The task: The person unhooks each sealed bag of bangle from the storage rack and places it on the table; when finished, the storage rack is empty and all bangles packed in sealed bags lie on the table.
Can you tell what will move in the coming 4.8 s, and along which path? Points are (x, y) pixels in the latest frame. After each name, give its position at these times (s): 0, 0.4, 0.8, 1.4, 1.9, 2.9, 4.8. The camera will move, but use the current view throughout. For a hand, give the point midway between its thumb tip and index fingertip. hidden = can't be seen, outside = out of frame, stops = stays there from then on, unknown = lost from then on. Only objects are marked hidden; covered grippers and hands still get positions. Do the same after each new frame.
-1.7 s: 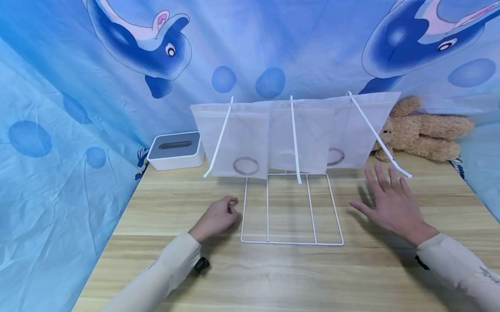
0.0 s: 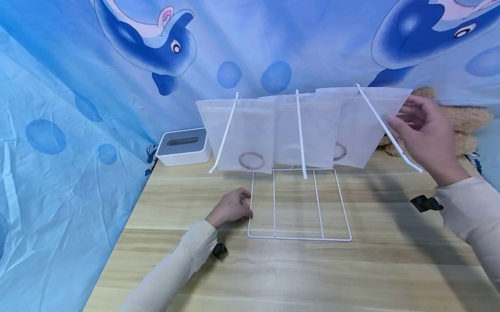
sealed bag with brown bangle: (365, 127) (365, 129) (366, 133) (360, 146) (379, 166) (386, 183) hidden
left hand: (247, 207) (246, 210) (246, 214) (247, 217) (248, 216) (247, 215) (247, 219)
right hand: (392, 107) (396, 105) (402, 99) (421, 112) (438, 123) (453, 146) unknown

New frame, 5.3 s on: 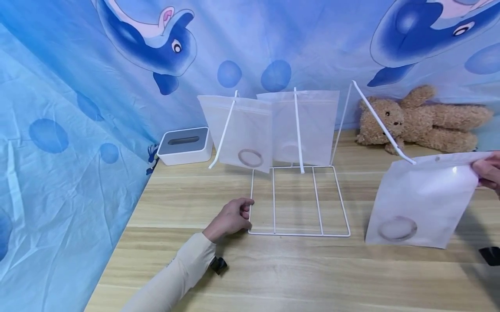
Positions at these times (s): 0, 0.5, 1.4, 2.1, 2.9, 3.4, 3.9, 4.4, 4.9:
sealed bag with brown bangle: (422, 201) (405, 200) hidden (386, 198) (386, 203) stops
right hand: (475, 164) (443, 154) unknown

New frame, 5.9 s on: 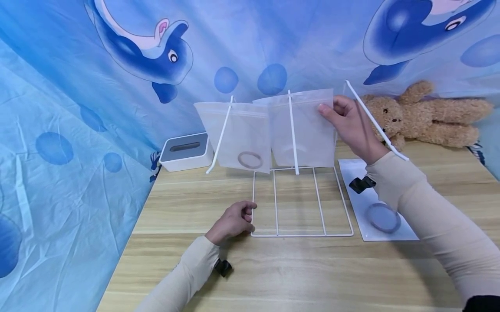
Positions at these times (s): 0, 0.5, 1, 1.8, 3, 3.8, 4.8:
sealed bag with pale bangle: (299, 129) (300, 134) (301, 142) (300, 156) (303, 177) (306, 188) (311, 204)
right hand: (314, 104) (319, 108) (325, 114) (331, 128) (336, 147) (343, 158) (346, 171)

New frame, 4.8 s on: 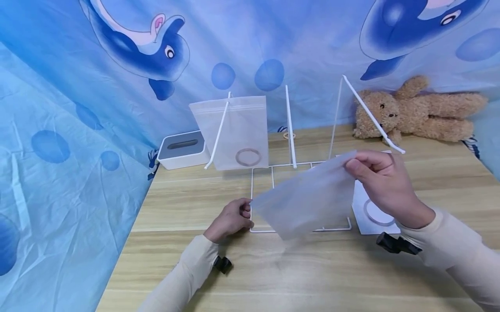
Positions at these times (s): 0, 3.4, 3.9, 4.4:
sealed bag with pale bangle: (309, 198) hidden hidden (450, 182)

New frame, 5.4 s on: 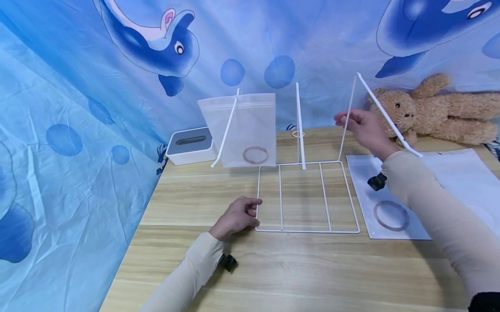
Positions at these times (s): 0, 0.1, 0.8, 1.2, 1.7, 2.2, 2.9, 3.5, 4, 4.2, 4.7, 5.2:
sealed bag with brown bangle: (243, 132) (243, 132) (243, 132) (243, 132) (243, 132) (243, 132) (243, 130) (243, 130) (241, 133) (239, 140) (239, 154) (237, 165)
left hand: (256, 215) (256, 215) (256, 216) (255, 215) (233, 186) (202, 138) (201, 106) (201, 111) (198, 118) (196, 123) (192, 137) (188, 145)

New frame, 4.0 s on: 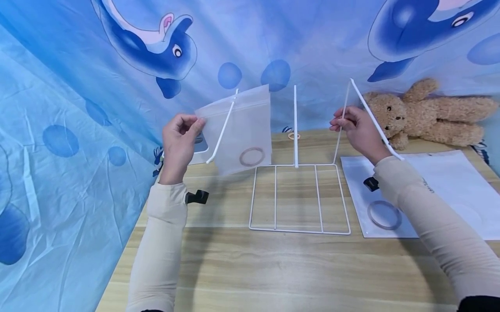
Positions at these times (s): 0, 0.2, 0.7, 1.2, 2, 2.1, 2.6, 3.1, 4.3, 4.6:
sealed bag with brown bangle: (238, 134) (237, 141) (237, 155) (235, 166) (230, 175) (230, 177) (225, 188) (222, 198) (223, 235) (218, 229)
left hand: (196, 119) (194, 124) (191, 138) (187, 146) (183, 157) (182, 158) (171, 170) (162, 180) (184, 198) (183, 192)

